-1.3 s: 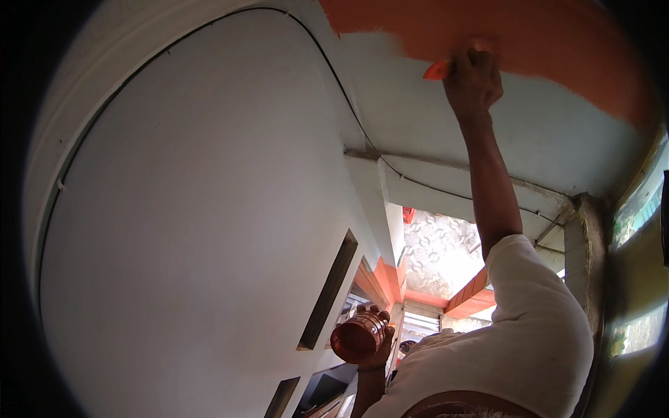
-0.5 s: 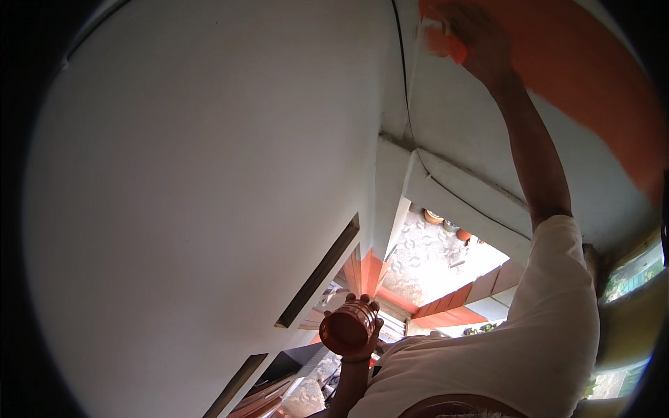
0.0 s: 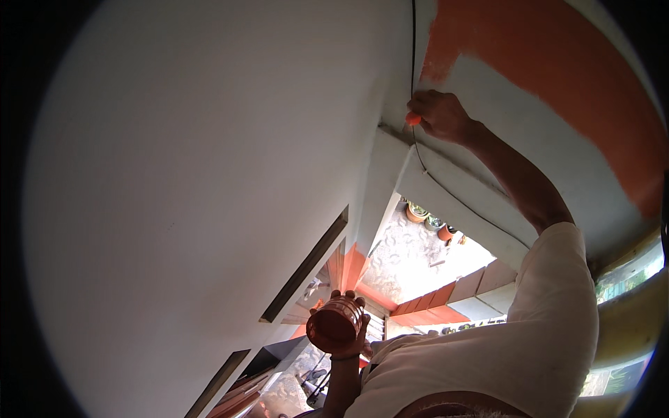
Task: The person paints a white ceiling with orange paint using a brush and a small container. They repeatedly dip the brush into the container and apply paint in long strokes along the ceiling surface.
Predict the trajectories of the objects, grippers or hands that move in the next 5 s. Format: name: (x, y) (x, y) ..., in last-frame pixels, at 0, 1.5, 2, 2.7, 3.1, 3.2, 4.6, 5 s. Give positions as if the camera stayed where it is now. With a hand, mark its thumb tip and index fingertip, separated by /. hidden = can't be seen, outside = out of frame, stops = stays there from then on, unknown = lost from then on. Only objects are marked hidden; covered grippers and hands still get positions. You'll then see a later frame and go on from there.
paintbrush with orange handle: (417, 111) (436, 119) (449, 135) (437, 116) (499, 36) (475, 39) (398, 309) (390, 307)
small ribbed plastic paint container: (336, 324) (342, 329) (344, 329) (341, 326) (340, 326) (339, 325) (326, 346) (317, 338)
left hand: (313, 314)/(334, 292) (315, 313)/(342, 295) (318, 316)/(344, 297) (317, 313)/(344, 295) (315, 314)/(341, 297) (316, 313)/(343, 297) (306, 331)/(326, 313) (302, 328)/(321, 309)
right hand: (421, 108)/(421, 103) (436, 117)/(433, 111) (444, 134)/(441, 128) (441, 114)/(435, 109) (488, 20)/(489, 10) (470, 39)/(468, 27) (393, 312)/(396, 309) (386, 309)/(387, 305)

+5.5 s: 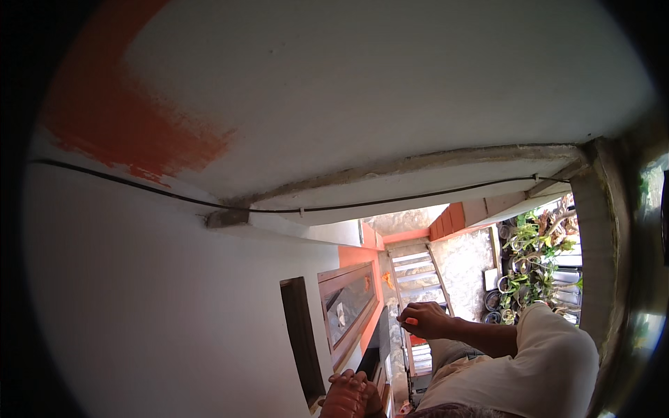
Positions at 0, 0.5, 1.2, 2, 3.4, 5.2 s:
paintbrush with orange handle: (408, 321) (422, 312) (445, 281) (438, 282) (378, 282) (306, 344)
small ribbed plastic paint container: (344, 399) (346, 379) (343, 356) (344, 377) (361, 397) outside
left hand: (325, 399)/(329, 376) (321, 378)/(337, 353) (314, 349)/(341, 327) (324, 364)/(347, 344) (343, 396)/(352, 377) outside
right hand: (403, 325)/(403, 320) (415, 316)/(417, 311) (438, 284)/(441, 282) (445, 272)/(445, 270) (388, 279)/(383, 275) (294, 328)/(291, 331)

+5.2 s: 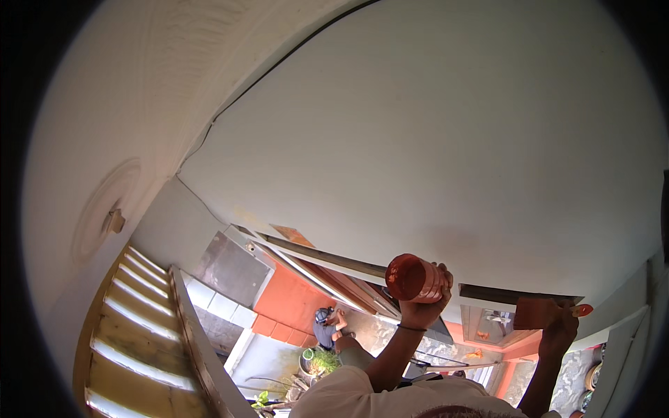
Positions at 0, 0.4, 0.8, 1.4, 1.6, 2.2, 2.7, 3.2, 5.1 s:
paintbrush with orange handle: (548, 312) (546, 305) (542, 301) (519, 292) (526, 279) (565, 272) (594, 41) (585, 31) hidden
small ribbed plastic paint container: (414, 279) (418, 263) (414, 258) (402, 264) (401, 266) (413, 306) (414, 321) (415, 320) (428, 322)
left hand: (406, 273)/(435, 266) (409, 256)/(431, 248) (402, 252)/(427, 244) (402, 250)/(428, 246) (399, 253)/(425, 248) (409, 291)/(442, 292) (414, 305)/(445, 304) (412, 305)/(443, 303) (417, 309)/(444, 304)
right hand: (566, 308)/(562, 303) (561, 301)/(560, 295) (563, 297)/(556, 290) (552, 287)/(551, 285) (553, 271)/(551, 272) (557, 270)/(564, 252) (618, 61)/(618, 52) (590, 40)/(573, 18) unknown

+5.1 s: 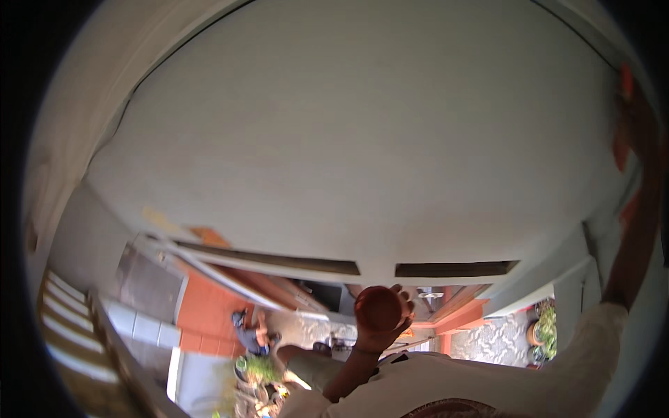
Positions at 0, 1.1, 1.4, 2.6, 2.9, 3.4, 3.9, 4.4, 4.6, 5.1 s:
paintbrush with orange handle: hidden (616, 112) (617, 105) (472, 283) (445, 282) (400, 300) (376, 299) (372, 298) (368, 299) (374, 297)
small ribbed plastic paint container: (380, 309) (374, 297) (375, 298) (389, 315) (390, 305) (386, 307) (365, 303) (362, 304) (359, 306) (366, 303)
long black cable: (565, 23) (565, 23) (565, 23) (565, 23) (565, 23) (565, 23) (565, 23) (565, 23) (565, 23) (529, 15)
left hand: (365, 298)/(392, 289) (368, 283)/(398, 279) (370, 284)/(399, 279) (376, 304)/(403, 300) (374, 296)/(397, 289) (368, 300)/(391, 294) (364, 292)/(386, 286) (359, 295)/(380, 289) (357, 296)/(378, 291) (364, 292)/(383, 288)

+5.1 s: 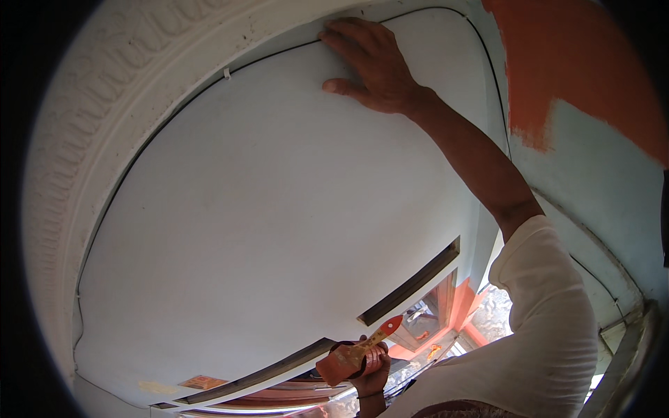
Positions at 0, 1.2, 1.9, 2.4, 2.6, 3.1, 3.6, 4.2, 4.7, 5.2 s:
long black cable: (320, 41) (361, 10) (365, 6) (362, 6) (360, 6) (344, 11) (339, 10) (270, 54) (255, 53) (256, 50)
right hand: (328, 81)/(330, 39) (457, 13)/(446, 3) (470, 17)/(466, 14) (476, 25)/(471, 19) (476, 23)/(472, 19) (477, 18)/(473, 16) (474, 23)/(469, 8) (271, 67)/(279, 49) (249, 57)/(262, 58) (256, 49)/(264, 54)

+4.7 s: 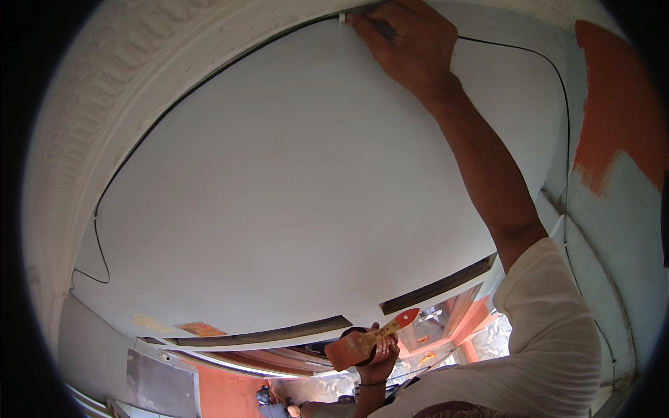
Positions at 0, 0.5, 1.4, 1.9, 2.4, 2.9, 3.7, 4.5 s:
paintbrush with orange handle: (368, 341) (361, 345) (365, 340) (366, 342) (362, 346) (358, 344) (358, 350) (379, 344)
small ribbed plastic paint container: (366, 349) (359, 354) (361, 349) (362, 351) (359, 355) (356, 353) (354, 356) (374, 350)
long black cable: (361, 13) (361, 10) (337, 20) (338, 20) (356, 20) (452, 7) (570, 111) (570, 111)
left hand: (357, 339)/(372, 327) (350, 345)/(365, 332) (351, 339)/(370, 326) (355, 342)/(369, 329) (354, 346)/(369, 333) (352, 346)/(366, 333) (357, 345)/(376, 335) (373, 339)/(393, 329)
right hand: (360, 13)/(376, 18) (369, 8)/(378, 15) (352, 22)/(362, 18) (342, 23)/(351, 18) (370, 42)/(373, 19) (464, 31)/(482, 16) (443, 262)/(446, 258) (424, 335)/(426, 319)

